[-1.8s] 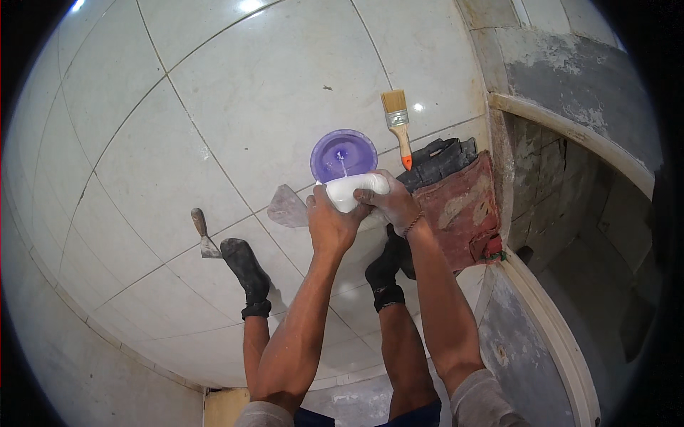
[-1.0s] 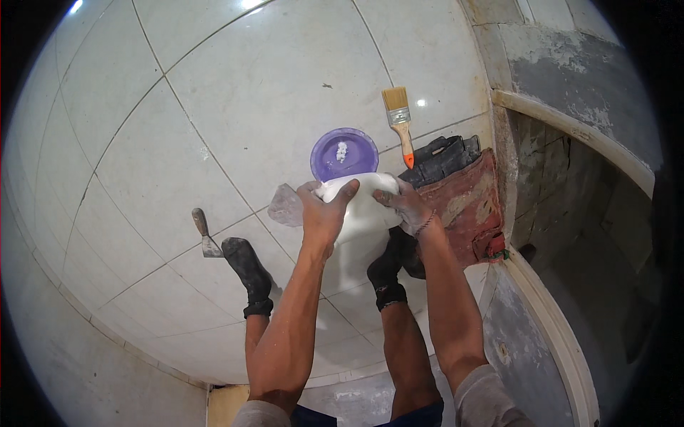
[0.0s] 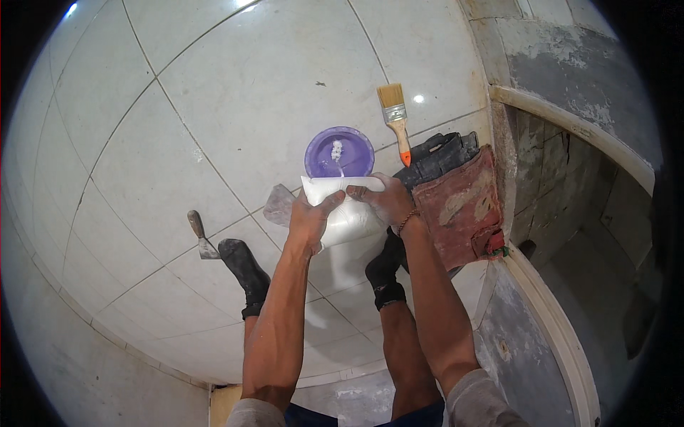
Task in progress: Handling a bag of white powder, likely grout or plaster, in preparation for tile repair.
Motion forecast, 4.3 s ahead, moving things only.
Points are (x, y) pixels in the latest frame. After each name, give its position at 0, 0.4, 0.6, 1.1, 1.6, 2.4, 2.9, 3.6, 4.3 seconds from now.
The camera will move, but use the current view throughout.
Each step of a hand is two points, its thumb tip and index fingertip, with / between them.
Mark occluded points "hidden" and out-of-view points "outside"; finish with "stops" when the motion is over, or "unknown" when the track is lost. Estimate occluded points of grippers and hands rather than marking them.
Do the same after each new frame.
right hand: (347, 190)/(359, 185) (353, 185)/(364, 185) (354, 183)/(362, 184) (348, 219)/(360, 179) (348, 216)/(360, 186) (343, 198)/(362, 171) (347, 201)/(363, 180) (370, 194)/(371, 180) (348, 216)/(357, 180)

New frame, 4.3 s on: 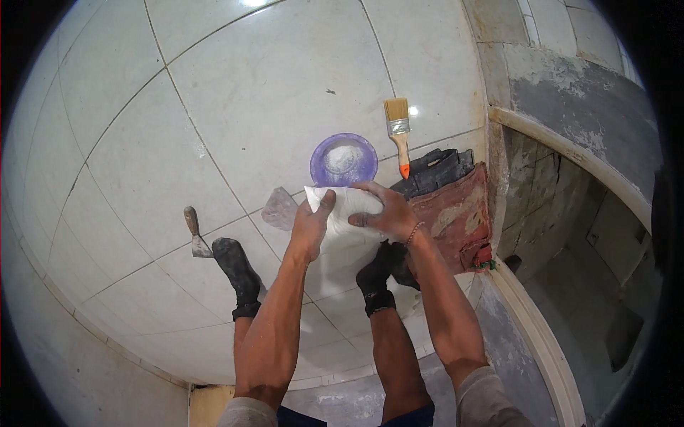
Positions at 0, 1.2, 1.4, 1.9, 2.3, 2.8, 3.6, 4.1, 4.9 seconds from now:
left hand: (334, 195)/(336, 193) (339, 187)/(335, 194) (336, 187)/(332, 195) (355, 220)/(343, 191) (352, 215)/(344, 192) (352, 212)/(344, 195) (346, 203)/(336, 193) (340, 208)/(332, 199) (332, 199)/(332, 195)
right hand: (348, 223)/(358, 189) (344, 198)/(348, 193) (344, 197)/(349, 194) (347, 219)/(359, 186) (346, 214)/(358, 189) (350, 212)/(353, 192) (346, 214)/(358, 190) (345, 226)/(350, 195) (361, 203)/(362, 185)

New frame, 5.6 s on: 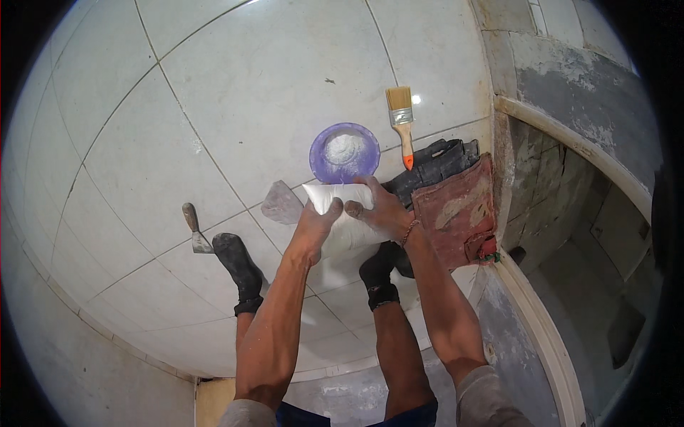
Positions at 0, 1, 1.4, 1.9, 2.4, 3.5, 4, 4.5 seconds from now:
plastic bag of white powder: (344, 216) (349, 214) (351, 213) (346, 209) (317, 228) (240, 192) (245, 185) (248, 191)
left hand: (346, 199)/(339, 192) (350, 195)/(343, 196) (350, 194)/(344, 195) (345, 199)/(339, 192) (290, 207)/(308, 203) (226, 170)/(216, 162) (228, 166)/(224, 156) (259, 165)/(258, 158)
right hand: (341, 207)/(361, 179) (348, 212)/(367, 185) (348, 211)/(365, 186) (353, 224)/(364, 187) (326, 253)/(348, 202) (276, 202)/(272, 184) (282, 182)/(279, 173) (268, 157)/(278, 148)

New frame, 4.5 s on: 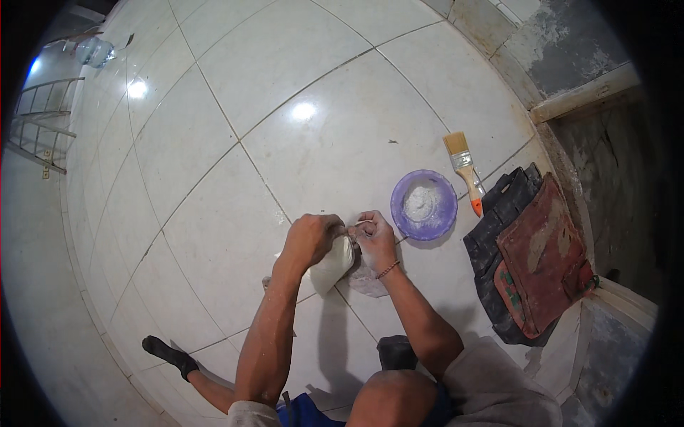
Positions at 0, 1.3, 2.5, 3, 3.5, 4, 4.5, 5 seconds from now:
plastic bag of white powder: (330, 263) (325, 258) (314, 265) stops
left hand: (339, 233)/(338, 227) (316, 225)/(304, 220) (308, 231)/(305, 231) (300, 228)/(299, 223) (306, 234)/(298, 206) (303, 223)/(295, 214) (300, 228)/(280, 213) (308, 227)/(291, 216)
right hand: (348, 228)/(357, 221) (327, 229)/(331, 217) (317, 232)/(323, 226) (310, 233)/(311, 224) (314, 234)/(310, 224) (315, 234)/(313, 227) (308, 223)/(301, 208) (310, 234)/(298, 214)

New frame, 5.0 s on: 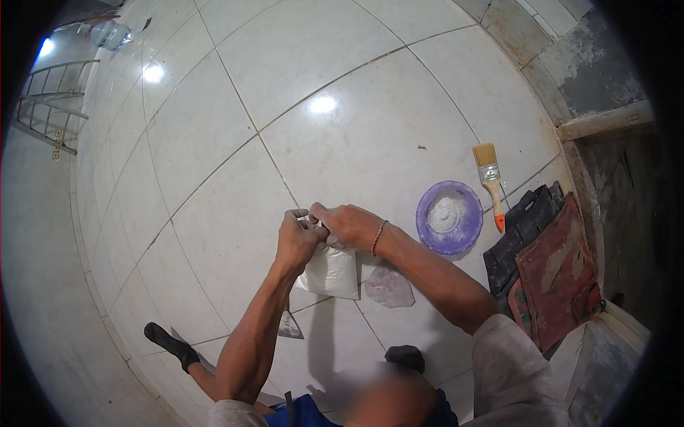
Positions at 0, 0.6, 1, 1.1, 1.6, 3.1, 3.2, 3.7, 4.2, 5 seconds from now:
left hand: (327, 230)/(309, 216) (311, 227)/(304, 214) (314, 239)/(309, 235) (315, 237)/(311, 230) (321, 227)/(318, 219) (321, 232)/(323, 214) (320, 232)/(323, 218) (322, 239)/(323, 219) (322, 232)/(314, 219) (328, 229)/(312, 222)
right hand: (329, 238)/(318, 215) (338, 228)/(332, 216) (325, 233)/(319, 223) (325, 231)/(320, 222) (329, 228)/(326, 221) (332, 238)/(330, 226) (332, 235)/(331, 224) (336, 237)/(335, 229) (337, 240)/(333, 235) (327, 234)/(319, 224)

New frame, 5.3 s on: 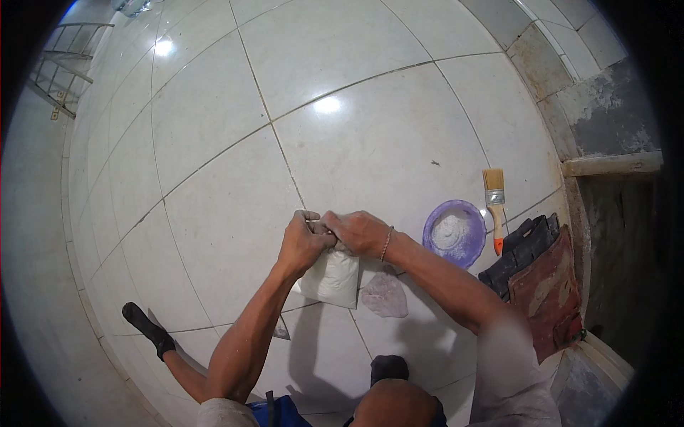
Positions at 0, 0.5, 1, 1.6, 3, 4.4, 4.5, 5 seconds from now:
left hand: (330, 234)/(316, 220) (326, 236)/(321, 228) (329, 237)/(327, 231) (333, 236)/(332, 229) (333, 237)/(334, 212) (326, 238)/(323, 229) (328, 238)/(325, 229) (323, 230)/(322, 235)

